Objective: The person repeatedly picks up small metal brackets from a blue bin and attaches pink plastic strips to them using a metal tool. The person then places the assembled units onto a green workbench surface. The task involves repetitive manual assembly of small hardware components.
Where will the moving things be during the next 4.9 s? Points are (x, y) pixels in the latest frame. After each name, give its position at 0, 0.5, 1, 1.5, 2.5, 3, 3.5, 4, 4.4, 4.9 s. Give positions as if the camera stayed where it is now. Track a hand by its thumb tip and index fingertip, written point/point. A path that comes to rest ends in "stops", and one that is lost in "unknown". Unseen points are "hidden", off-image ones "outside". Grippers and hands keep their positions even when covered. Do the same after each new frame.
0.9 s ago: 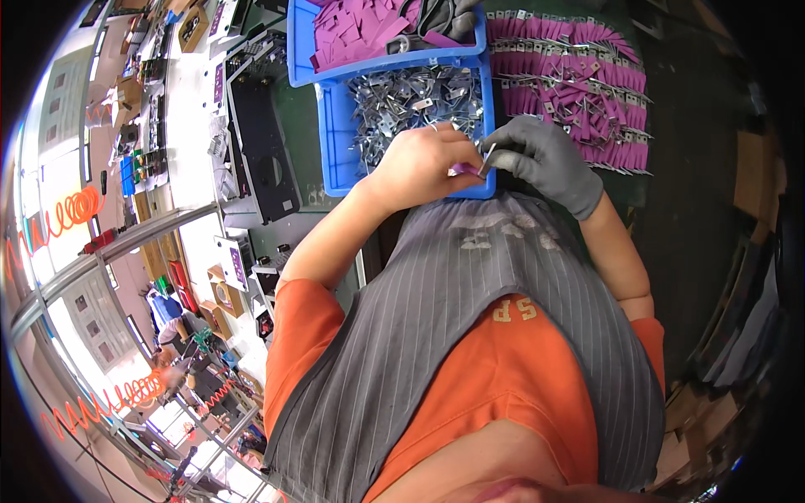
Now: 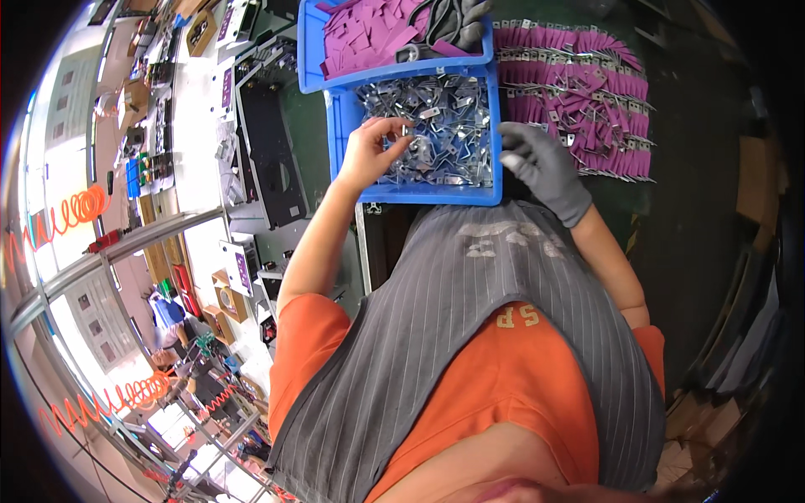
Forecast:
bent metal bracket: (405, 131) (462, 146) (492, 168) (515, 141) (534, 191) (511, 192) hidden hidden hidden hidden
pink plastic sleeve: (449, 49) (449, 49) (454, 45) (457, 70) (489, 143) (499, 200) hidden hidden hidden hidden
bent metal bracket: hidden hidden hidden hidden hidden hidden hidden (427, 129) (484, 153) (499, 136)
left hand: (408, 141)/(409, 121) (454, 123)/(465, 123) (449, 48)/(457, 37) (449, 71)/(455, 73) (482, 144)/(480, 133) (501, 212)/(499, 194) (387, 166)/(382, 157) (413, 124)/(418, 130) (399, 67)/(397, 59) (389, 28)/(383, 24)
right hand: (503, 158)/(501, 127) (492, 189)/(479, 167) (502, 178)/(493, 166) (537, 153)/(523, 137) (578, 193)/(548, 166) (515, 183)/(506, 169) (567, 126)/(566, 101) (491, 161)/(476, 133) (498, 168)/(488, 158) (517, 166)/(501, 154)

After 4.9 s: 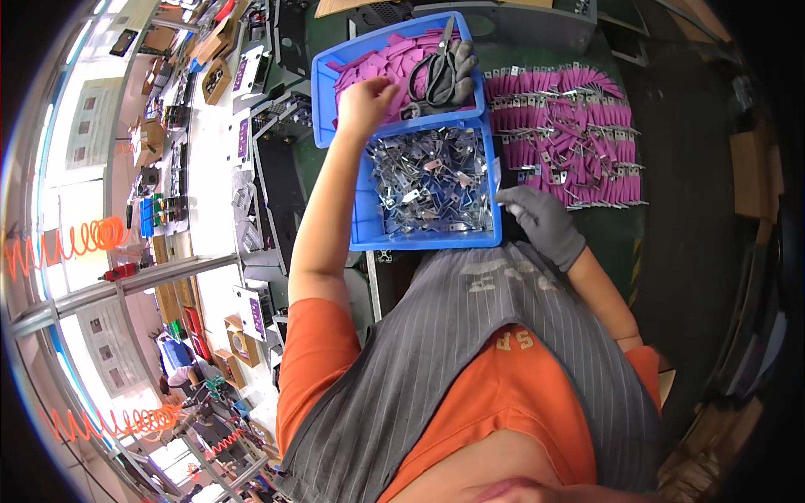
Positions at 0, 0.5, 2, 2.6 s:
bent metal bracket: (497, 181) (498, 200) (544, 208) (540, 210)
pink plastic sleeve: hidden (461, 175) (534, 194) (535, 194)
loose gray work glove: (458, 74) (458, 74) (459, 71) (407, 58)
left hand: (396, 86)/(390, 82) (459, 176)/(450, 173) (462, 97)/(447, 74) (361, 42)/(376, 50)
right hand: (514, 207)/(499, 197) (535, 211)/(524, 196) (546, 209)/(541, 191) (553, 215)/(546, 205)

